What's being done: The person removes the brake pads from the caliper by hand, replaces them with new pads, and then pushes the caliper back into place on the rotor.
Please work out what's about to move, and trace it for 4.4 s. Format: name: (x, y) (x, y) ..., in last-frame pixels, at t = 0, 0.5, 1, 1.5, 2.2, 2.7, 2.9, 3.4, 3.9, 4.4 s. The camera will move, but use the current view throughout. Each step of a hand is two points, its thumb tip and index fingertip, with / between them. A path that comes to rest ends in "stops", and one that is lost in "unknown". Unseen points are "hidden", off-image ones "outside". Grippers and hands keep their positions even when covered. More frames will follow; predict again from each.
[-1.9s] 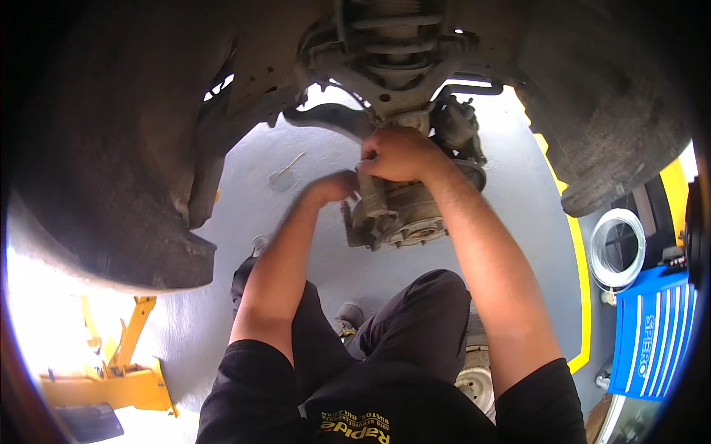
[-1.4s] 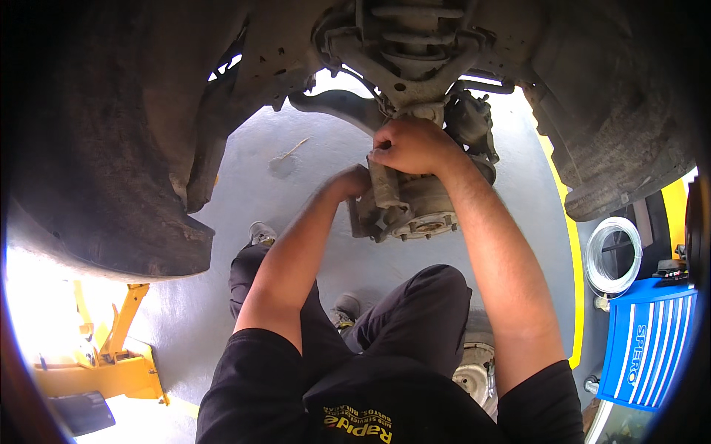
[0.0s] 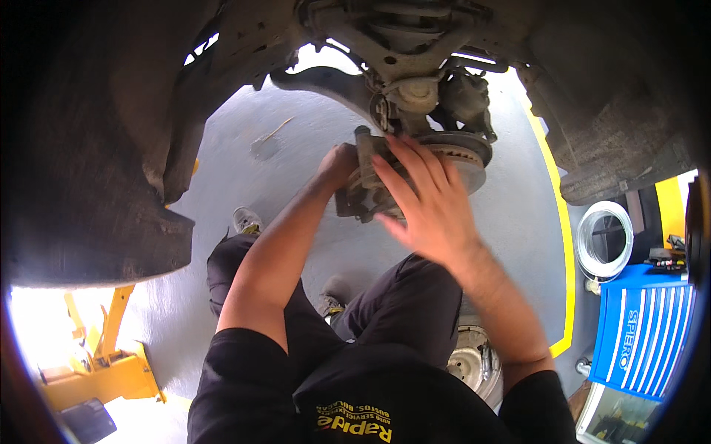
left hand: (363, 160)/(360, 158) (373, 167)/(372, 158) (366, 160)/(367, 158) (374, 160)/(371, 161) (359, 160)/(357, 160) (364, 165)/(370, 161) (366, 161)/(362, 163) (364, 165)/(364, 165) (373, 161)/(374, 163) (363, 166)/(365, 163)
right hand: (391, 213)/(387, 147) (388, 221)/(463, 203) stops

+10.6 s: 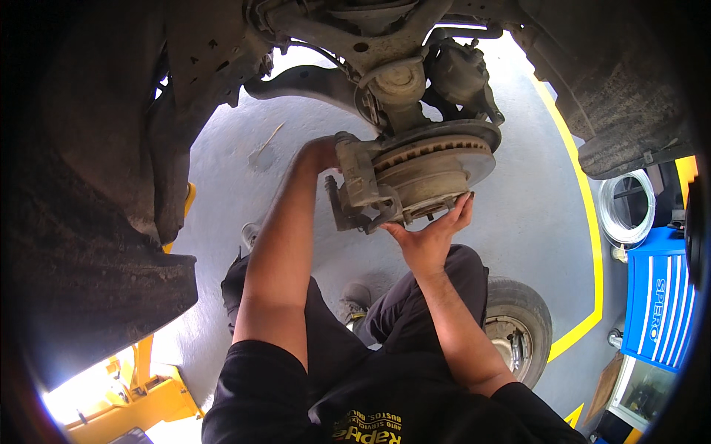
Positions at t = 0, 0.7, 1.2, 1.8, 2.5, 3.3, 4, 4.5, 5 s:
left hand: (355, 165)/(361, 158) (361, 169)/(361, 166) (355, 164)/(352, 157) (348, 162)/(354, 155) (355, 165)/(363, 159) (338, 159)/(338, 156) (290, 103)/(289, 97) (249, 105)/(256, 91) (284, 143)/(283, 116)
right hand: (382, 225)/(468, 195) (385, 223)/(471, 198) (386, 223)/(470, 195) (383, 223)/(468, 195) (383, 223)/(468, 194) (381, 222)/(463, 191) (515, 281)/(545, 267) (518, 342)/(521, 337) (523, 347)/(527, 343)

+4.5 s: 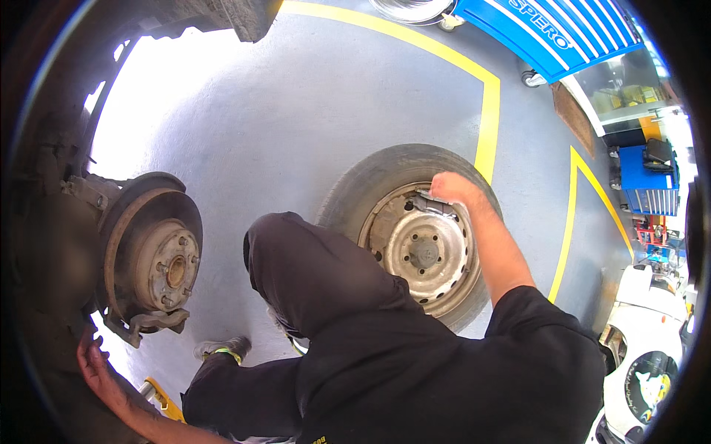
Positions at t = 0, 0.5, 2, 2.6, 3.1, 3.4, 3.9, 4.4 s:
grey brake pad: (433, 204) (441, 198) (215, 314) (224, 318) (209, 330) (197, 336) (161, 355) (169, 331)
left hand: (90, 347)/(85, 333) (109, 351)/(97, 339) (220, 336)/(195, 310) (216, 331)/(202, 315) (193, 344)/(195, 320) (188, 347)/(189, 324) (177, 340)/(162, 340) (178, 337)/(170, 341)
right hand: (434, 193)/(434, 186) (446, 190)/(447, 182) (216, 311)/(201, 291) (242, 330)/(211, 300) (224, 335)/(199, 335) (205, 333)/(187, 340) (163, 349)/(152, 345) (182, 295)/(166, 279)

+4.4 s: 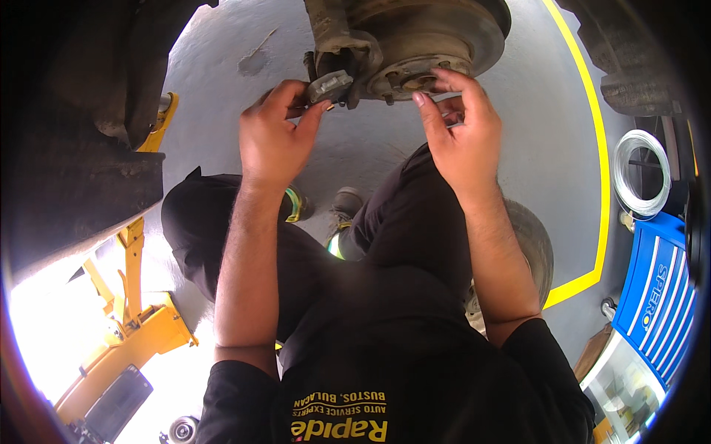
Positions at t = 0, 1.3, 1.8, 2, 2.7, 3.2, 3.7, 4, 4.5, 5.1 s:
grey brake pad: (330, 88) (336, 70) (342, 69) (340, 66) (345, 65) (342, 64) (342, 64) (338, 67) (340, 64) (331, 68)
left hand: (322, 103)/(307, 93) (331, 92)/(313, 66) (337, 91)/(321, 46) (338, 85)/(321, 49) (345, 83)/(326, 50) (342, 80)/(325, 49) (346, 76)/(336, 43) (348, 77)/(337, 46) (350, 79)/(336, 38) (351, 73)/(335, 40)
right hand: (416, 97)/(435, 73) (336, 84)/(374, 36) (343, 78)/(378, 41) (340, 76)/(377, 42) (339, 71)/(381, 36) (346, 70)/(378, 33) (352, 59)/outside (361, 54)/outside (361, 51)/outside (354, 52)/(329, 9)

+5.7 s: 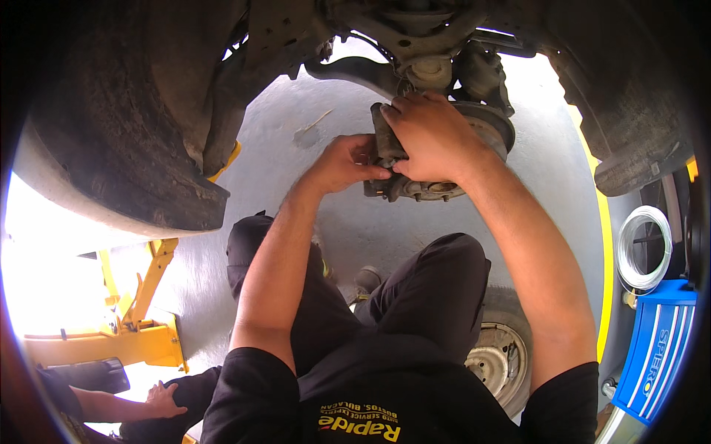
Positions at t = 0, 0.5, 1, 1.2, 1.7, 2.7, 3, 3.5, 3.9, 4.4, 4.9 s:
left hand: (384, 177)/(387, 145) (389, 176)/(389, 148) (387, 173)/(383, 135) (389, 179)/(382, 139) (394, 172)/(380, 142) (385, 174)/(375, 161) (367, 137)/(373, 129) (361, 119)/(385, 120) (355, 116)/(384, 115) (333, 122)/(383, 121) (345, 118)/(393, 119)
right hand: (405, 164)/(392, 111) (404, 163)/(389, 112) (422, 180)/(451, 151) (409, 174)/(436, 147) (407, 176)/(424, 159) (406, 184)/(435, 163) (389, 170)/(428, 155) (382, 165)/(428, 151) (378, 164)/(421, 150) (390, 172)/(419, 157) (390, 169)/(421, 153)

